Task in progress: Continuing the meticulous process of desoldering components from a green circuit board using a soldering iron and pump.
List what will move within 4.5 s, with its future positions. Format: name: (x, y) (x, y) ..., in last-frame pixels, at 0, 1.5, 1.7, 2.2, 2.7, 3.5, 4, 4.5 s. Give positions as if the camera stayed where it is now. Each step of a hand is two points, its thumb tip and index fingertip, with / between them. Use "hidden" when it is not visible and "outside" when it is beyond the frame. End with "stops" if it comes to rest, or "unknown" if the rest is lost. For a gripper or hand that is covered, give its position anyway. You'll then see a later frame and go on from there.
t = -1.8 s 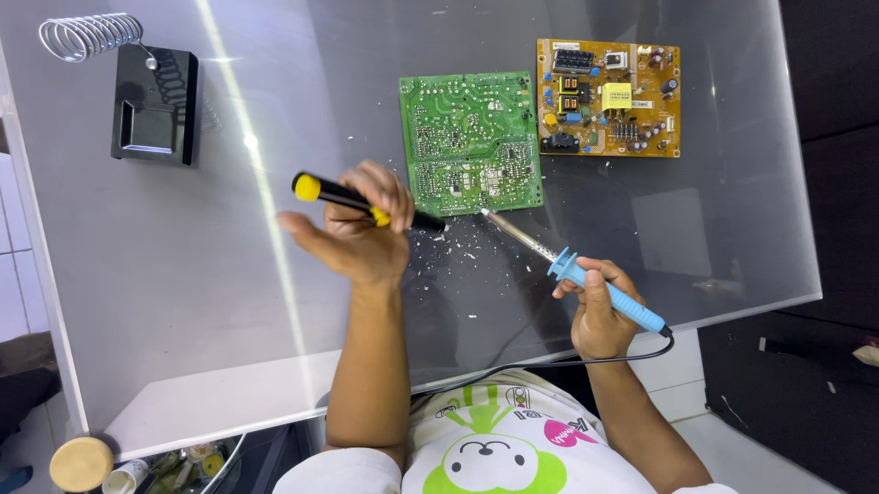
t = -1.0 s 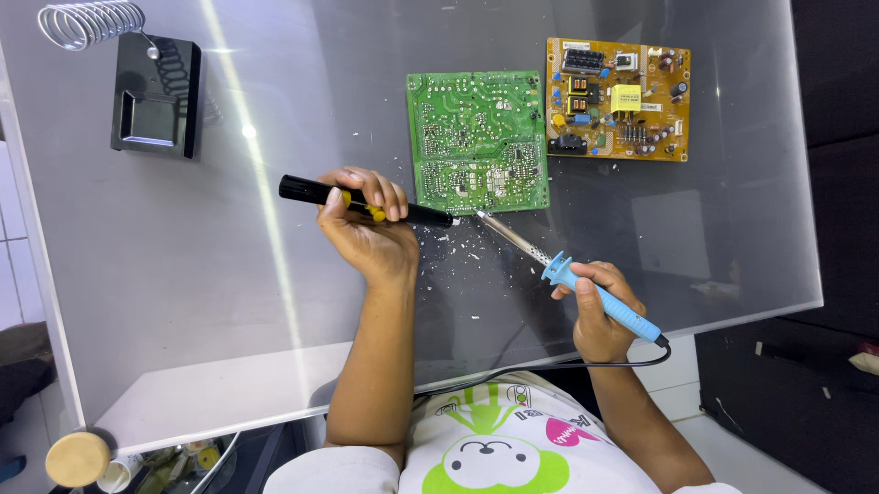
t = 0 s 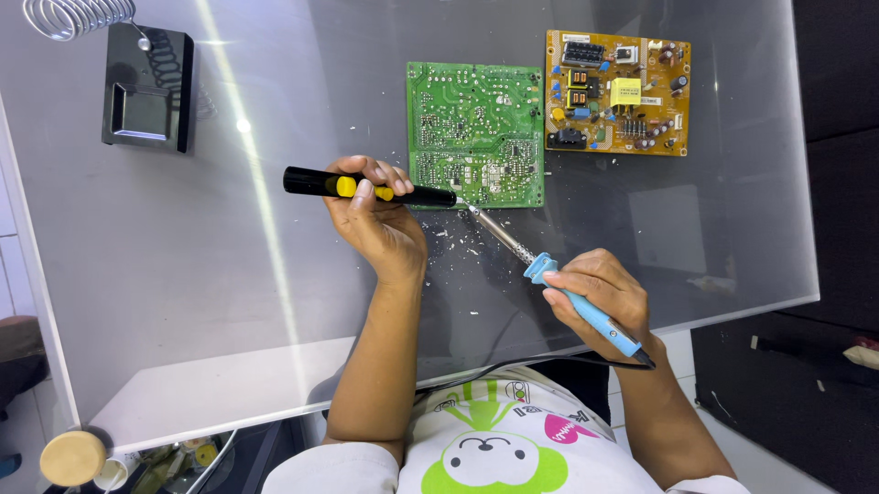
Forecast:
black and yellow desoldering pump: (371, 189) (360, 204) (356, 203) (350, 198) (358, 190) (378, 178) (409, 187) (360, 203)
blue-handled soldering iron: (555, 281) (574, 269) (567, 271) (564, 274) (557, 277) (569, 253) (601, 246) (579, 256)
left hand: (366, 180)/(357, 164) (264, 219)/(363, 206) (284, 187)/(356, 207) (314, 183)/(316, 168) (365, 170)/(340, 160) (404, 163)/(345, 136) (437, 178)/(403, 147) (276, 209)/(371, 219)
right hand: (550, 289)/(549, 279) (585, 270)/(578, 260) (577, 274)/(574, 264) (568, 276)/(564, 264) (559, 272)/(559, 262) (565, 247)/(564, 238) (612, 240)/(604, 234) (586, 250)/(581, 245)

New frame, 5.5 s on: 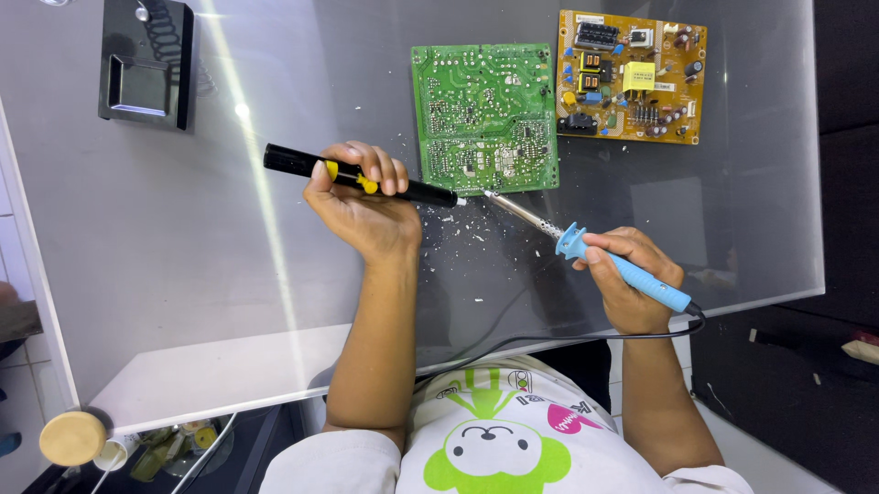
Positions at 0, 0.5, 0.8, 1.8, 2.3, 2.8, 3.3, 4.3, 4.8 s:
black and yellow desoldering pump: (361, 178) (391, 167) (396, 168) (368, 192) (360, 184) (373, 178) (385, 176) (473, 197) (370, 190)
blue-handled soldering iron: (585, 250) (583, 249) (581, 252) (582, 257) (577, 258) (575, 262) (571, 262) (632, 254) (583, 263)
left hand: (318, 165)/(351, 162) (404, 162)/(394, 138) (412, 165)/(401, 140) (274, 197)/(380, 217) (332, 162)/(334, 146) (347, 169)/(357, 144) (390, 164)/(378, 142) (493, 178)/(480, 143) (273, 181)/(372, 210)
right hand: (585, 247)/(585, 240) (584, 251)/(583, 245) (583, 252)/(583, 248) (598, 259)/(592, 248) (587, 260)/(583, 250) (586, 264)/(581, 254) (571, 260)/(572, 254) (648, 258)/(641, 247) (590, 265)/(589, 257)

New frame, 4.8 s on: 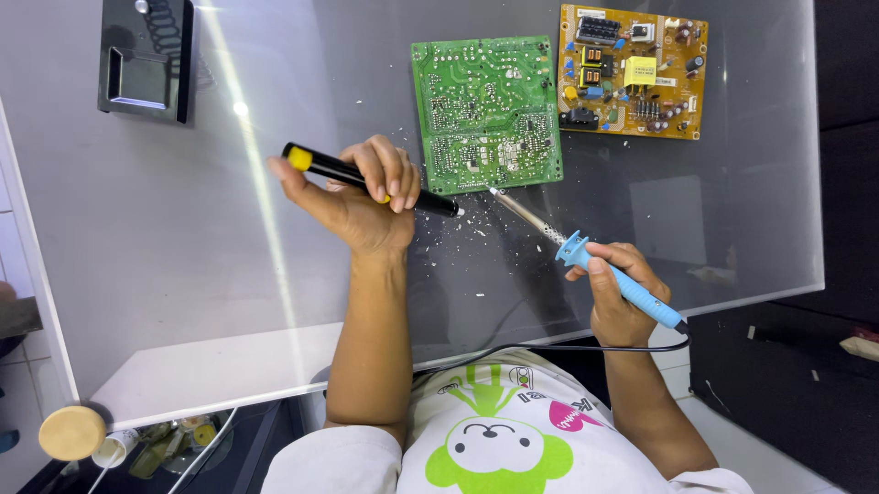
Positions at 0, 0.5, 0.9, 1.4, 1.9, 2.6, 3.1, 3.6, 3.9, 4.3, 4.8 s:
black and yellow desoldering pump: (372, 181) (363, 175) (364, 154) (386, 141) (395, 144) (426, 155) (383, 176) (357, 172) (358, 171) (360, 168) (361, 164)
blue-handled soldering iron: (585, 257) (579, 254) (579, 254) (574, 253) (572, 255) (597, 255) (597, 254) (582, 259) (573, 260) stops
left hand: (275, 172)/(374, 202) (329, 151)/(328, 130) (388, 140)/(343, 122) (404, 130)/(365, 89) (422, 132)/(376, 92) (455, 147)/(421, 105) (291, 184)/(403, 198) (335, 151)/(335, 134) (320, 154)/(341, 145) (322, 151)/(346, 145) (349, 147)/(352, 137)
right hand: (592, 258)/(590, 250) (585, 255)/(583, 246) (585, 254)/(582, 247) (570, 257)/(572, 247) (565, 258)/(567, 251) (606, 257)/(600, 250) (606, 259)/(602, 249) (585, 263)/(584, 254) (576, 264)/(576, 256) (574, 264)/(574, 254) (567, 265)/(569, 255)

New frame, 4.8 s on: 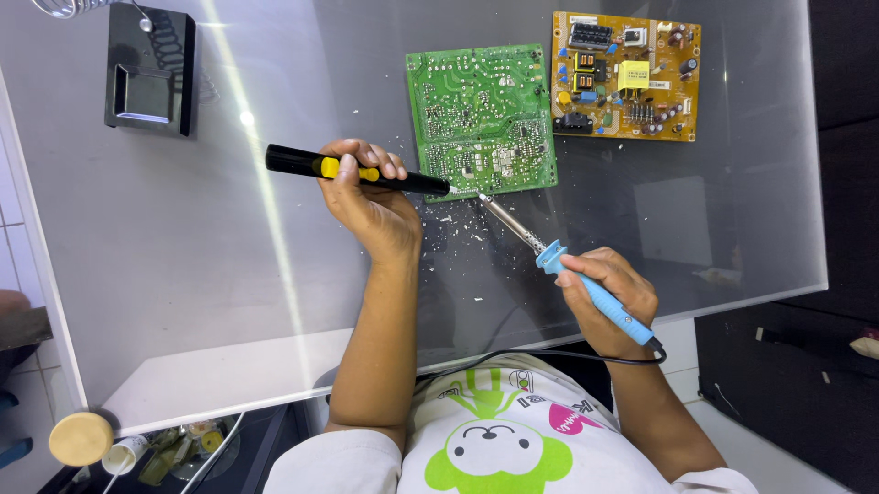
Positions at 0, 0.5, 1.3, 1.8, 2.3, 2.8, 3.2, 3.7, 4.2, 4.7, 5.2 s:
black and yellow desoldering pump: (358, 173) (371, 164) (393, 163) (381, 169) (367, 180) (365, 180) (370, 173) (385, 172) (413, 172) (390, 173) (374, 182)
blue-handled soldering iron: (563, 268) (556, 276) (561, 269) (596, 267) (575, 268) (574, 267) (568, 269) (562, 274) (584, 263) (584, 269) (575, 269)
left hand: (346, 157)/(349, 147) (381, 146)/(360, 127) (410, 147)/(375, 119) (367, 159)/(387, 141) (327, 152)/(361, 142) (325, 165)/(344, 152) (350, 159)/(356, 147) (382, 158)/(377, 143) (435, 159)/(416, 140) (368, 161)/(402, 154) (341, 156)/(355, 137)
right hand: (563, 269)/(565, 260) (548, 281)/(548, 273) (557, 274)/(557, 266) (606, 270)/(602, 261) (580, 270)/(578, 262) (580, 269)/(575, 261) (566, 276)/(565, 267) (559, 282)/(556, 273) (589, 265)/(584, 258) (592, 273)/(588, 263) (578, 275)/(578, 264)

